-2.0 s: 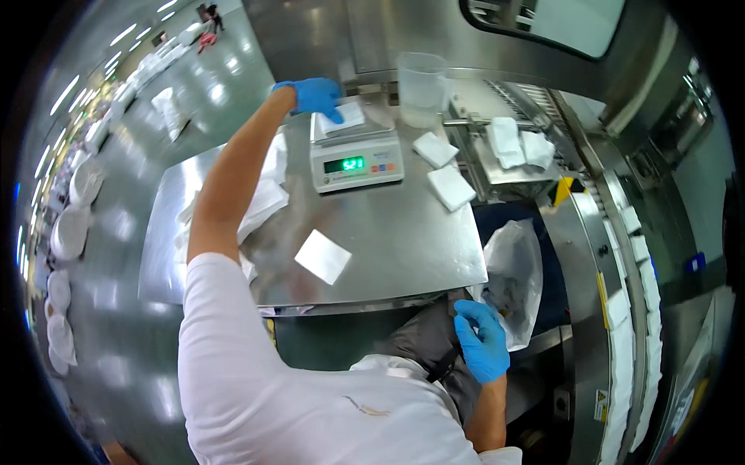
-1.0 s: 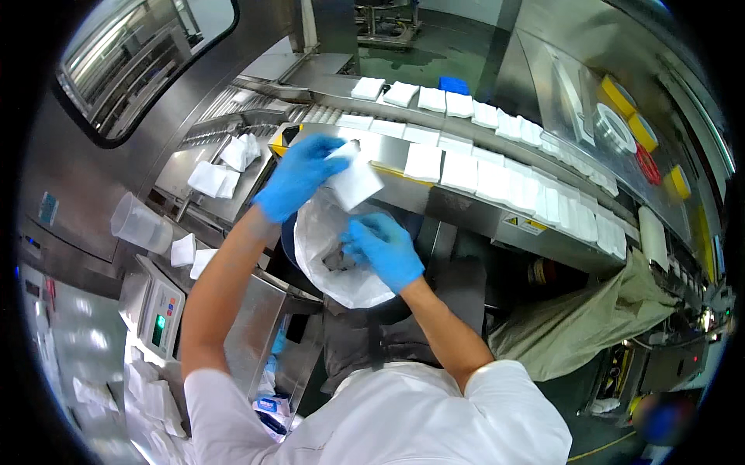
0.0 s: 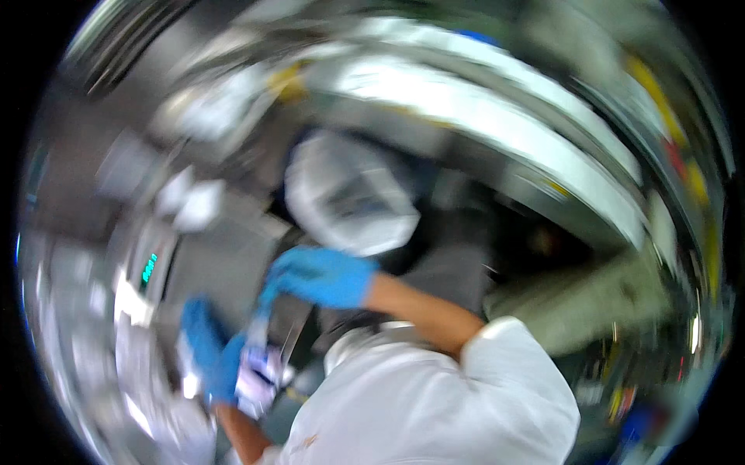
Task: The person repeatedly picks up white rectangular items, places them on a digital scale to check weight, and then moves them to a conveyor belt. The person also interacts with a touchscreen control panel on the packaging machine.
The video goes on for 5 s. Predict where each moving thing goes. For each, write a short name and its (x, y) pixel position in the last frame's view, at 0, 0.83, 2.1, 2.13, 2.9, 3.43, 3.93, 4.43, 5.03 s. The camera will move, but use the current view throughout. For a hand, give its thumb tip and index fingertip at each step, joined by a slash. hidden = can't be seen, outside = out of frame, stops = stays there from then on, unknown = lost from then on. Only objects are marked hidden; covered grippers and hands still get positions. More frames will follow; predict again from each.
white folded wipe stack: hidden (204, 358) (132, 241) (132, 238) (253, 218) (361, 38) (383, 34) (405, 32) (405, 32)
white folded wipe stack: hidden (124, 387) (124, 387) (124, 387) (124, 387) (124, 387) (124, 387) (124, 387) (135, 364)
left hand: (244, 339)/(201, 306) (202, 361)/(198, 339) (126, 241)/(115, 225) (128, 242)/(117, 224) (246, 228)/(240, 190) (241, 334)/(228, 299) (203, 374)/(178, 363) (165, 355)/(143, 341) (160, 356)/(143, 340)
right hand: (285, 283)/(278, 276) (268, 359)/(235, 324) (311, 308)/(295, 282) (311, 309)/(294, 283) (268, 215)/(273, 198) (369, 33)/(374, 41) (349, 43)/(348, 32) (267, 180)/(254, 161) (263, 206)/(251, 186)

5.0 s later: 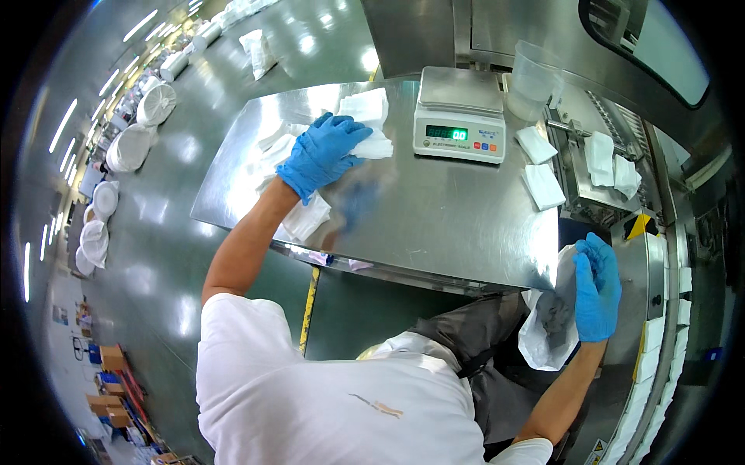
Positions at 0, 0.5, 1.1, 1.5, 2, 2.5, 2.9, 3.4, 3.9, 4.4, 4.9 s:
white folded wipe stack: (371, 144) (481, 243) (509, 128) (471, 93) (471, 93) (482, 92) (554, 121) (565, 155) (604, 223) (670, 284) (684, 243)
white folded wipe stack: hidden (464, 217) (421, 229) (409, 221) stops
left hand: (360, 157)/(370, 131) (445, 251)/(450, 208) (407, 215)/(412, 217) (399, 164)/(393, 126) (445, 61)/(439, 76) (478, 84)/(476, 89) (542, 115)/(541, 109) (548, 149)/(553, 136) (560, 209)/(574, 185) (527, 229)/(551, 209) (495, 282)/(535, 255)
right hand: (586, 259)/(591, 238) (481, 268)/(512, 225) (522, 128)/(528, 128) (495, 85)/(501, 84) (519, 94)/(521, 110) (498, 86)/(505, 104) (559, 134)/(555, 127) (554, 176)/(558, 169) (603, 229)/(600, 223) (672, 286)/(679, 285) (692, 242)/(694, 248)

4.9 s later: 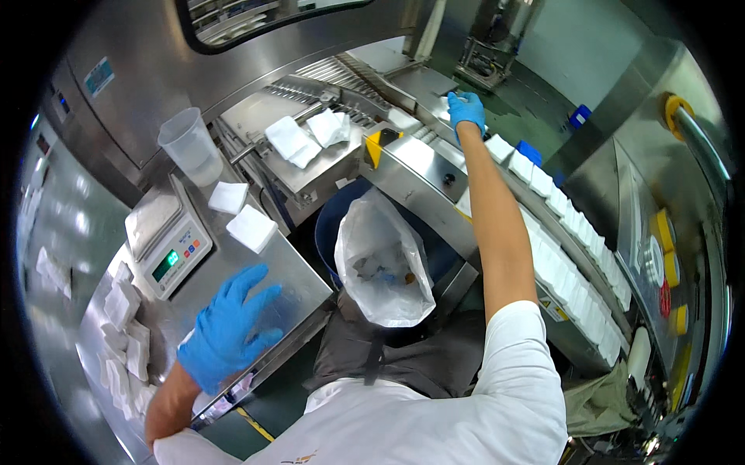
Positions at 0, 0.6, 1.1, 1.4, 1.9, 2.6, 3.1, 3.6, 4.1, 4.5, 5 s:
white folded wipe stack: (201, 347) (201, 347) (207, 341) (200, 337) (224, 341) (228, 324) (158, 193) (159, 209) (162, 205) (150, 198) (159, 192)
white folded wipe stack: hidden hidden hidden hidden hidden (259, 323) (247, 322) (234, 323) (223, 325) stops
white folded wipe stack: (251, 228) (251, 228) (251, 228) (251, 228) (251, 228) (251, 228) (251, 228) (251, 228) (251, 228) (251, 228) (260, 215)
left hand: (274, 337)/(276, 291) (218, 396)/(186, 359) (229, 362)/(190, 320) (222, 353)/(183, 311) (252, 376)/(194, 306) (204, 324)/(223, 284) (163, 200)/(157, 182) (152, 207)/(161, 168) (158, 222)/(173, 186) (151, 214)/(149, 194) (157, 199)/(156, 181)
right hand: (451, 98)/(459, 98) (437, 110)/(438, 103) (421, 103)/(417, 89) (283, 286)/(271, 261) (251, 390)/(232, 324) (266, 339)/(267, 298) (260, 309)/(258, 297) (247, 316)/(242, 299) (235, 324)/(231, 299) (234, 321)/(231, 289) (259, 224)/(281, 209)

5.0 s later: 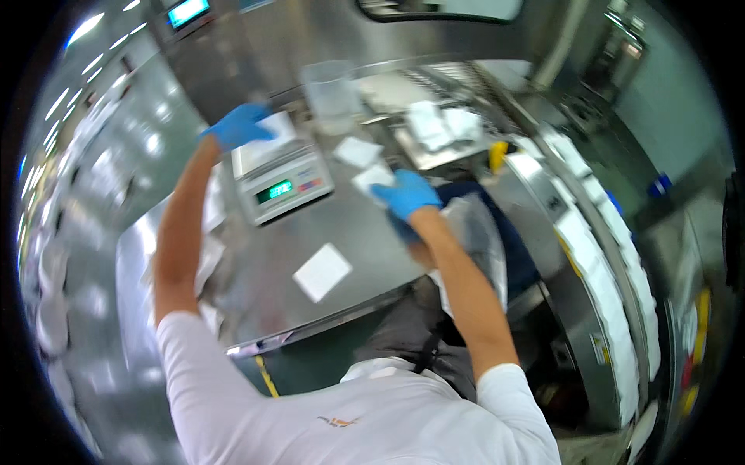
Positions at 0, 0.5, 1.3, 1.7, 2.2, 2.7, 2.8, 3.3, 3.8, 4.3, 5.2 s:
white folded wipe stack: (274, 131) (269, 135) (263, 142) (263, 142) (263, 142) (255, 143) (262, 144) (456, 203) (531, 291) (563, 301) (570, 163)
white folded wipe stack: (375, 181) (331, 118) (248, 107) (246, 107) (262, 102) (348, 193) (358, 193) stops
left hand: (270, 138)/(270, 121) (312, 137)/(319, 117) (237, 113)/(237, 110) (237, 112)/(237, 111) (250, 99)/(252, 98) (260, 150)/(252, 141) (269, 151)/(264, 139) (441, 213)/(449, 169) (496, 290)/(528, 274) (546, 316)/(572, 287) (393, 285)/(395, 242)
right hand: (372, 189)/(392, 182) (336, 131)/(349, 118) (257, 122)/(269, 111) (255, 122)/(263, 106) (274, 114)/(282, 104) (358, 193)/(370, 178) (363, 179)/(378, 164) (461, 220)/(462, 195) (528, 299)/(539, 281) (556, 308)/(571, 287) (581, 162)/(577, 163)

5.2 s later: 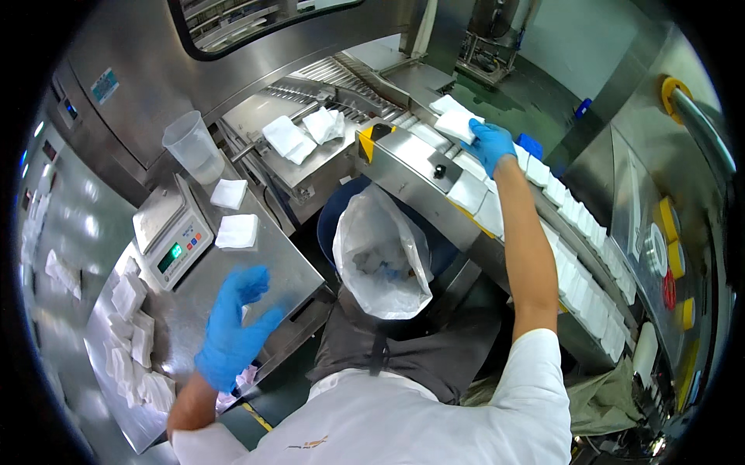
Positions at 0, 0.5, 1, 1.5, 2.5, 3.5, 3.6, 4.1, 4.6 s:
white folded wipe stack: hidden (237, 308) (197, 299) (162, 207) (161, 206) (281, 250) (320, 261) (454, 132) (416, 149)
left hand: (275, 315)/(263, 276) (272, 346)/(227, 297) (192, 308)/(188, 292) (156, 198)/(149, 194) (163, 210)/(153, 192) (280, 267)/(272, 233) (309, 254)/(304, 227) (285, 326)/(282, 308) (247, 352)/(245, 341)
right hand: (470, 120)/(467, 121) (415, 137)/(415, 129) (287, 294)/(277, 273) (254, 245)/(252, 211) (270, 254)/(265, 215) (285, 249)/(286, 232) (331, 249)/(328, 239) (469, 126)/(466, 130) (428, 131)/(428, 132)

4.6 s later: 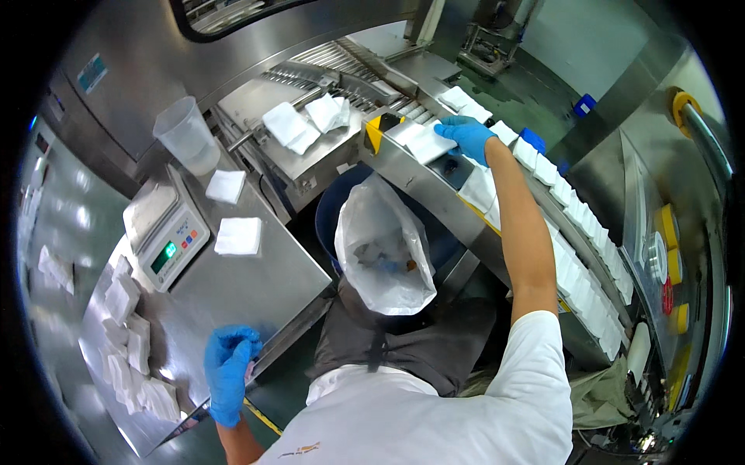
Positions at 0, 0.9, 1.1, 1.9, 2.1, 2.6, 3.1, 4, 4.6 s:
white folded wipe stack: (428, 142) (436, 153) stops
white folded wipe stack: (160, 398) (160, 394) (161, 388) (267, 342) (286, 331) (288, 318) (227, 261) (155, 200) (162, 202)
white folded wipe stack: hidden hidden hidden hidden hidden (264, 290) (197, 345) (190, 343) (190, 343)
left hand: (248, 345)/(246, 333) (177, 399)/(145, 397) (167, 392)/(149, 397) (283, 369)/(235, 318) (299, 365)/(276, 300) (250, 306)/(272, 285) (183, 341)/(190, 335) (150, 187)/(141, 171) (165, 219)/(161, 187)
right hand: (441, 125)/(440, 126) (312, 217)/(306, 196) (268, 283)/(254, 262) (286, 349)/(259, 312) (309, 339)/(284, 297) (308, 327)/(310, 309) (231, 247)/(234, 225) (283, 210)/(281, 198) (319, 257)/(314, 246)

